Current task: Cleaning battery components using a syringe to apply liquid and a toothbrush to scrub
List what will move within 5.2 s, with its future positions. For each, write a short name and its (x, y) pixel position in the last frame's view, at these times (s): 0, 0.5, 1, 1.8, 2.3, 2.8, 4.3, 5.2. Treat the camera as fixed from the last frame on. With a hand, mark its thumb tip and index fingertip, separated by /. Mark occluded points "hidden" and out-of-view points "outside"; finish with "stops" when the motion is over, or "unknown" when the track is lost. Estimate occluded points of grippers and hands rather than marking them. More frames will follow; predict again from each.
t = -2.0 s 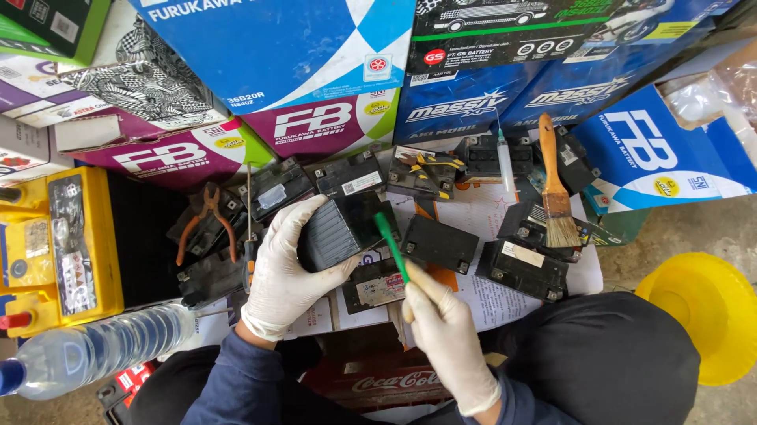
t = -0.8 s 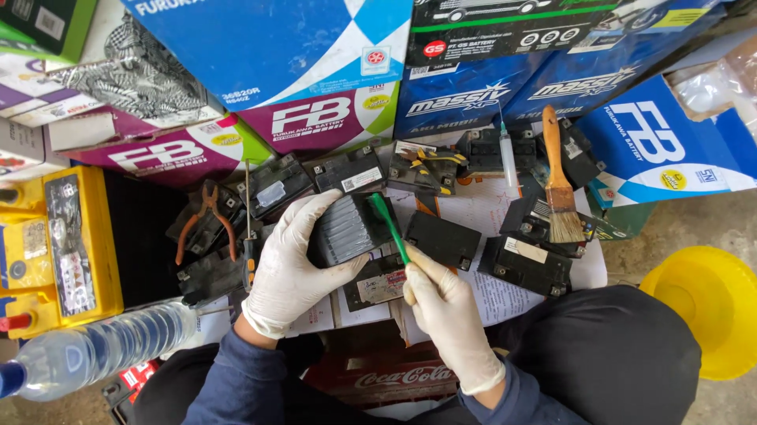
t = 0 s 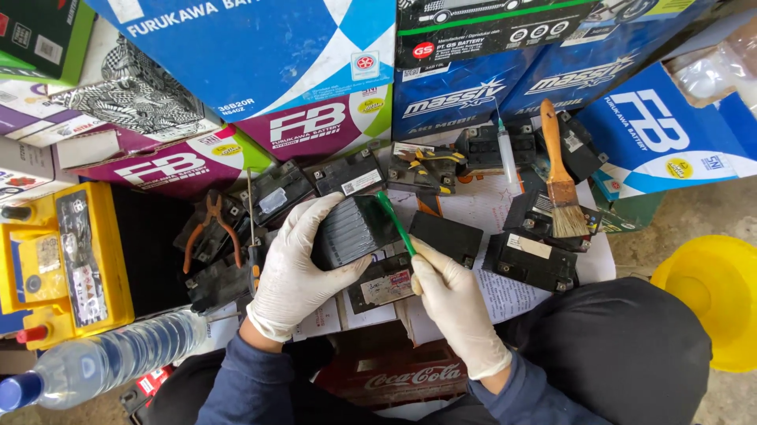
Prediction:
green toothbrush: (399, 227) (408, 235) (363, 249) (418, 246) (406, 250) (379, 254) (390, 225) (393, 245)
left hand: (366, 258)/(342, 196) (375, 255)/(354, 190) (371, 254)/(311, 175) (370, 251)/(315, 174) (371, 251)/(315, 175) (373, 255)/(315, 176) (370, 262)/(309, 178) (371, 261)/(309, 175)
right hand: (417, 263)/(407, 237) (429, 276)/(419, 239) (397, 292)/(386, 255) (433, 291)/(429, 256) (421, 292)/(415, 257) (405, 298)/(398, 259) (419, 230)/(416, 245) (421, 244)/(420, 263)

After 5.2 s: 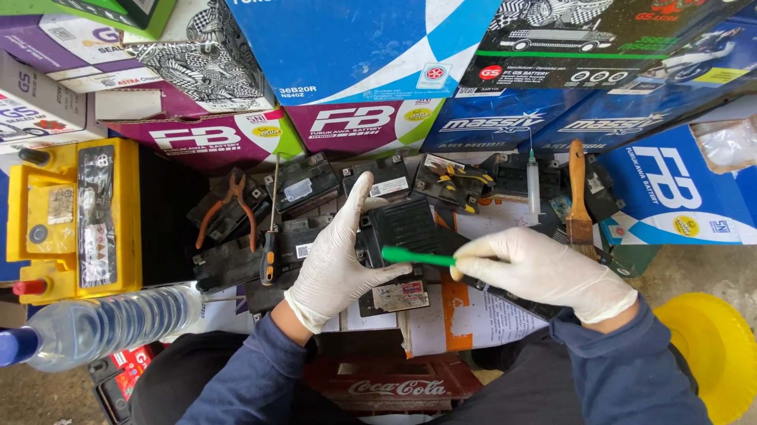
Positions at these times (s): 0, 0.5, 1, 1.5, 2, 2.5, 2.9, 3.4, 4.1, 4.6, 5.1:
green toothbrush: (431, 259) (421, 241) (443, 228) (419, 243) (423, 258) (448, 248) (456, 251) (406, 262) (422, 222) (426, 245) (423, 259)
right hand: (461, 262)/(455, 281) (449, 252)/(442, 258) (472, 248)/(463, 258) (452, 261)/(444, 272) (459, 273)/(452, 289) (479, 260)/(467, 278) (485, 264)/(472, 283) (437, 275)/(437, 298) (447, 241)/(442, 264) (452, 271)/(454, 283) (443, 296)/(445, 304)

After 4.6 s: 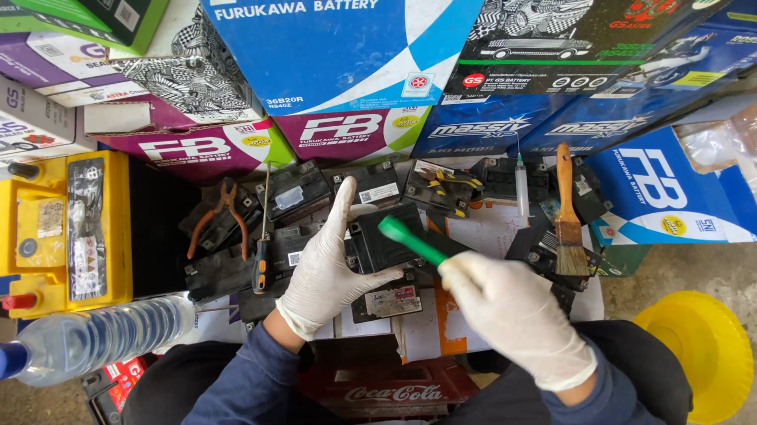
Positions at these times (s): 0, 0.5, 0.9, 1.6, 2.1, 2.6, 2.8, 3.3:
green toothbrush: (420, 247) (418, 260) (444, 263) (462, 252) (434, 237) (417, 246) (443, 232) (460, 225)
right hand: (446, 272)/(448, 283) (437, 296)/(440, 305) (452, 304)/(444, 312) (476, 288)/(458, 291) (448, 271)/(449, 269) (445, 274)/(446, 272) (459, 265)/(457, 267) (477, 262)/(469, 263)

